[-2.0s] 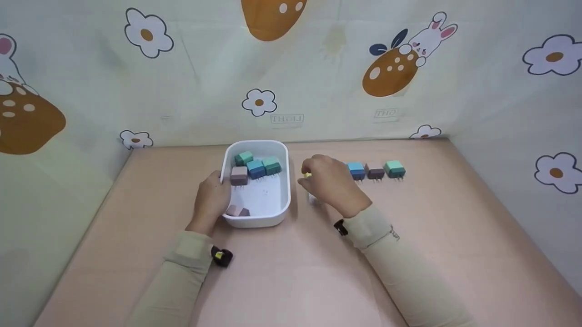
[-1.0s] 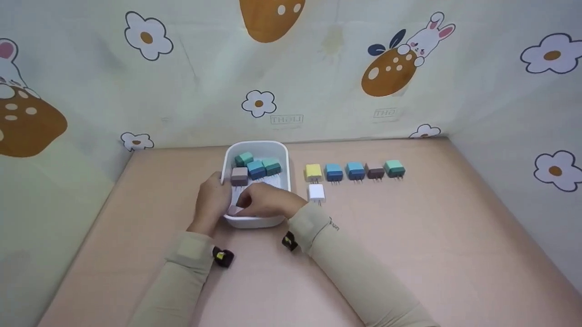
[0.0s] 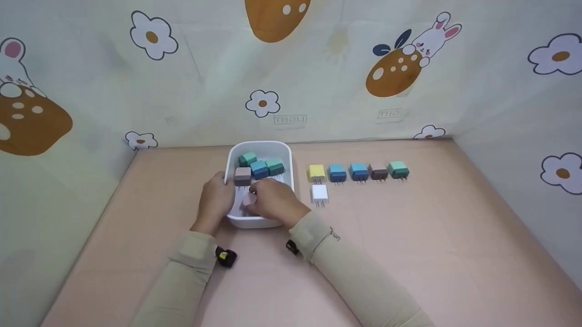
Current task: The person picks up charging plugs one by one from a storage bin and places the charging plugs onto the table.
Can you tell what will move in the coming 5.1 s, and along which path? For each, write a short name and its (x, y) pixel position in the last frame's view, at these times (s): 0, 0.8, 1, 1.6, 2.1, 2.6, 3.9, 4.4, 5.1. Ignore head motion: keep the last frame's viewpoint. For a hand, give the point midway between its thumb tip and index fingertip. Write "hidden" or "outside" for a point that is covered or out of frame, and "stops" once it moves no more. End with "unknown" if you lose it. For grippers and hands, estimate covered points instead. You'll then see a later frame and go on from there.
pink charging plug: (249, 200) (246, 195) (247, 195) (265, 166) (297, 168) (326, 168) (337, 191) (338, 197) (338, 198)
right hand: (244, 205) (242, 194) (243, 193) (258, 171) (289, 173) (317, 172) (335, 196) stops

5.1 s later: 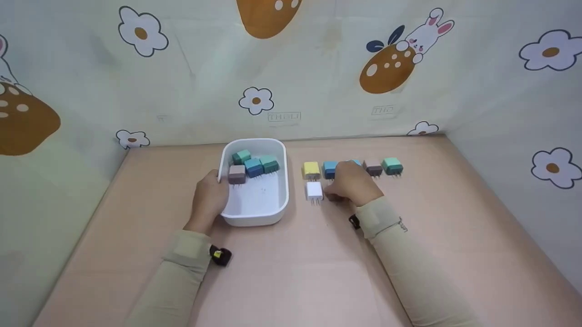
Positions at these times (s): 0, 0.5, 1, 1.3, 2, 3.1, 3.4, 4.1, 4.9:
right hand: (328, 194) (326, 191) (326, 192) (326, 192) (333, 184) (276, 167) (257, 168) (261, 173) (259, 174)

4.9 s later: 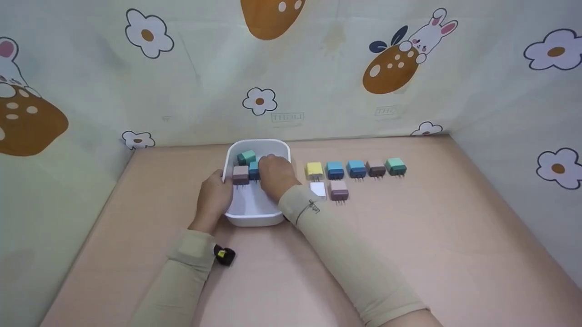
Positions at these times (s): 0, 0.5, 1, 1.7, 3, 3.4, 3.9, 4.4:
green charging plug: hidden hidden hidden (328, 162) (361, 176) (360, 180) (359, 184) (358, 185)
right hand: (262, 174) (259, 165) (275, 158) (322, 167) (357, 181) (356, 186) (355, 190) (355, 191)

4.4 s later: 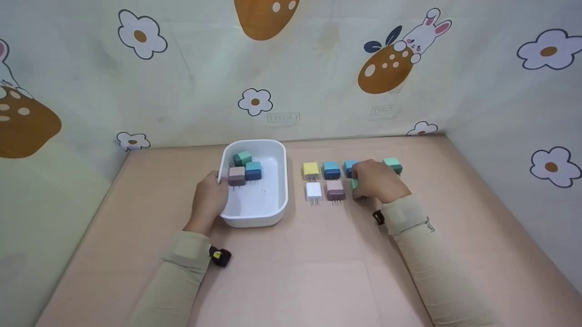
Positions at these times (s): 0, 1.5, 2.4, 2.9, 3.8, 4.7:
right hand: (351, 191) (351, 191) (351, 190) (355, 182) (346, 172) (308, 189)

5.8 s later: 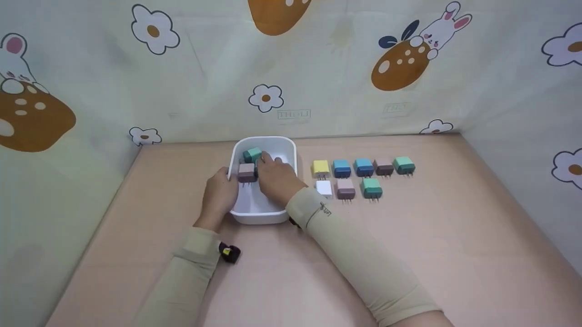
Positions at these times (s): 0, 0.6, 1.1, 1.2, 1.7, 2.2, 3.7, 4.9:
blue charging plug: hidden hidden hidden hidden (263, 185) (278, 175) (384, 160) (392, 179)
right hand: (257, 169) (253, 174) (258, 180) (258, 181) (257, 190) (268, 179) (374, 165) (386, 183)

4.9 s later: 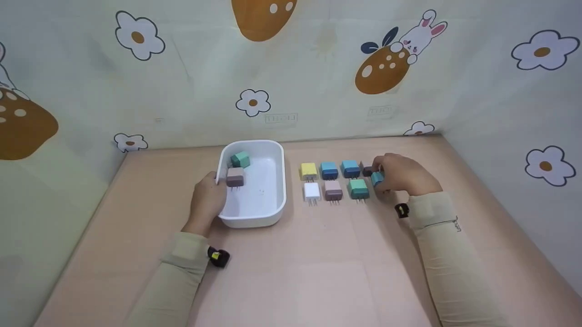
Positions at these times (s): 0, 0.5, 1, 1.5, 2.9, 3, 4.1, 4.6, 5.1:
right hand: (372, 184) (371, 189) (371, 190) (369, 189) (368, 188) (369, 189) (371, 171) (369, 161) (323, 164)

